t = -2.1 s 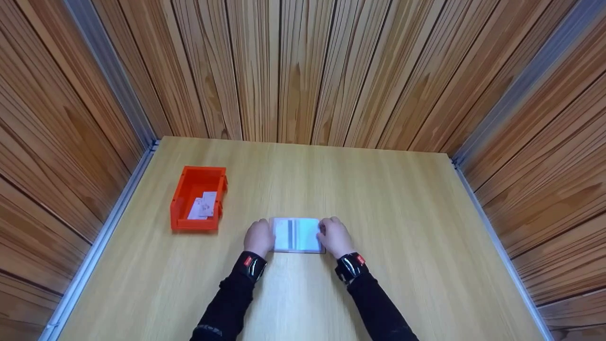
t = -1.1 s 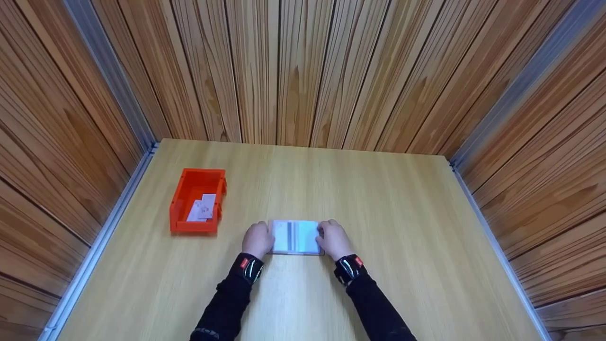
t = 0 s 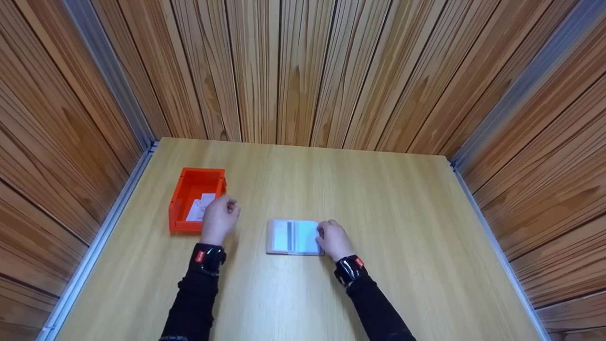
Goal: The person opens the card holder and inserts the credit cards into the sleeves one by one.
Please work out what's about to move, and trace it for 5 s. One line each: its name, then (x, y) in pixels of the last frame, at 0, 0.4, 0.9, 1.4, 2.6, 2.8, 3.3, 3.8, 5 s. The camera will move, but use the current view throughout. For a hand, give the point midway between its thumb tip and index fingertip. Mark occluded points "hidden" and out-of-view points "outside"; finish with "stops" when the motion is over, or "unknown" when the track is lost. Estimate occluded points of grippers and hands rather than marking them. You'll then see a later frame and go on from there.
left hand: (243, 205) (226, 196) (210, 194) (208, 203) (209, 213) (209, 212) (208, 210) (206, 206) (200, 202)

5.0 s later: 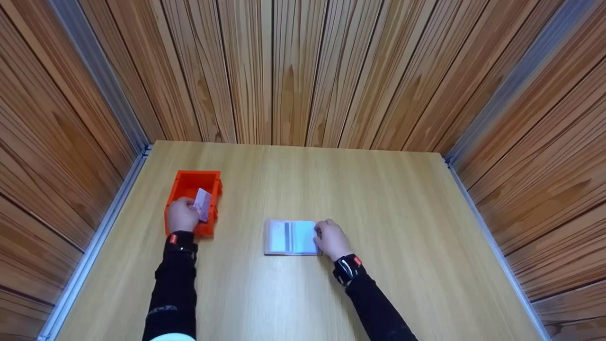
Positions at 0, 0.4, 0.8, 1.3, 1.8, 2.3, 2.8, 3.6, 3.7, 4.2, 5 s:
white card with small pink print: (202, 202) (200, 197) (196, 185) (206, 178) (224, 183) (242, 194) (254, 203) (277, 214) (278, 216) (289, 221) (295, 222)
left hand: (196, 205) (194, 200) (192, 190) (201, 184) (219, 188) (236, 199) (249, 209) (270, 220) (272, 221) (283, 225) (290, 228)
right hand: (320, 234) (320, 234) (320, 235) (320, 234) (320, 234) (320, 235) (320, 234) (318, 224) (317, 222) (311, 218) (308, 218)

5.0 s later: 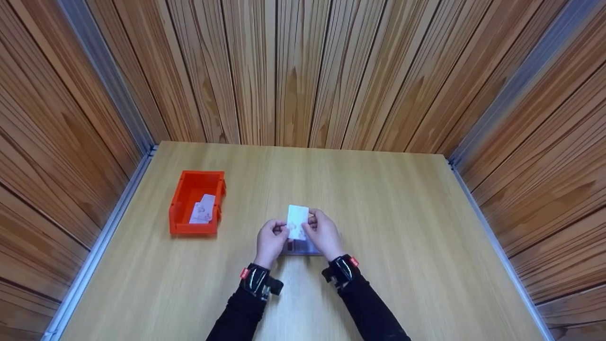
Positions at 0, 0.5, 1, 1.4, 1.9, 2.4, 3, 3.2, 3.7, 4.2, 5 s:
white card with small pink print: (297, 222) (298, 222) (298, 223) (299, 226) (302, 228) (302, 232) (301, 235) (301, 235) (301, 236) (300, 236) (296, 235)
left hand: (292, 228) (293, 229) (292, 228) (284, 227) (275, 228) (273, 236) stops
right hand: (310, 218) (311, 219) (311, 219) (313, 221) (315, 224) (315, 227) (314, 230) (314, 230) (313, 230) stops

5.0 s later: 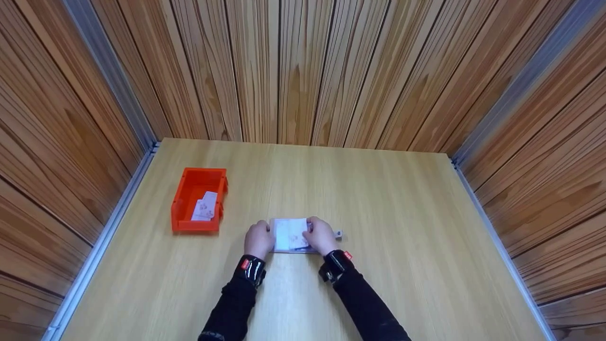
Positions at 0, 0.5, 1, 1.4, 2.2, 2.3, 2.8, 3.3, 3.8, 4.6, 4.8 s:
white card with small pink print: (297, 233) (294, 234) (292, 233) (288, 234) stops
right hand: (310, 228) (307, 229) (305, 229) (301, 230) (299, 231) (299, 230) (308, 222) (321, 220) (327, 225) (327, 232) (327, 233)

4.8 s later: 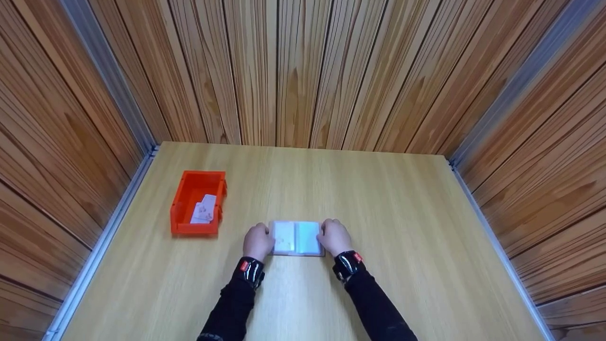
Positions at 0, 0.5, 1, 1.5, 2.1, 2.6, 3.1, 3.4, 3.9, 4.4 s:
left hand: (274, 237) (274, 238) (269, 231) (260, 221) (237, 204) (211, 198) (211, 203) (211, 203) (208, 211) (209, 214)

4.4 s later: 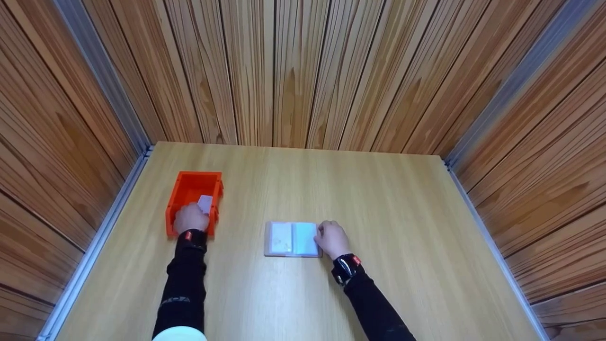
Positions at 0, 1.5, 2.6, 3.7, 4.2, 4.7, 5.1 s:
white card with small pink print: (205, 204) (205, 204) (205, 204) (202, 201) (200, 192) (207, 183) (217, 183)
left hand: (205, 215) (207, 214) (205, 207) (200, 204) (197, 193) (204, 184) (214, 184)

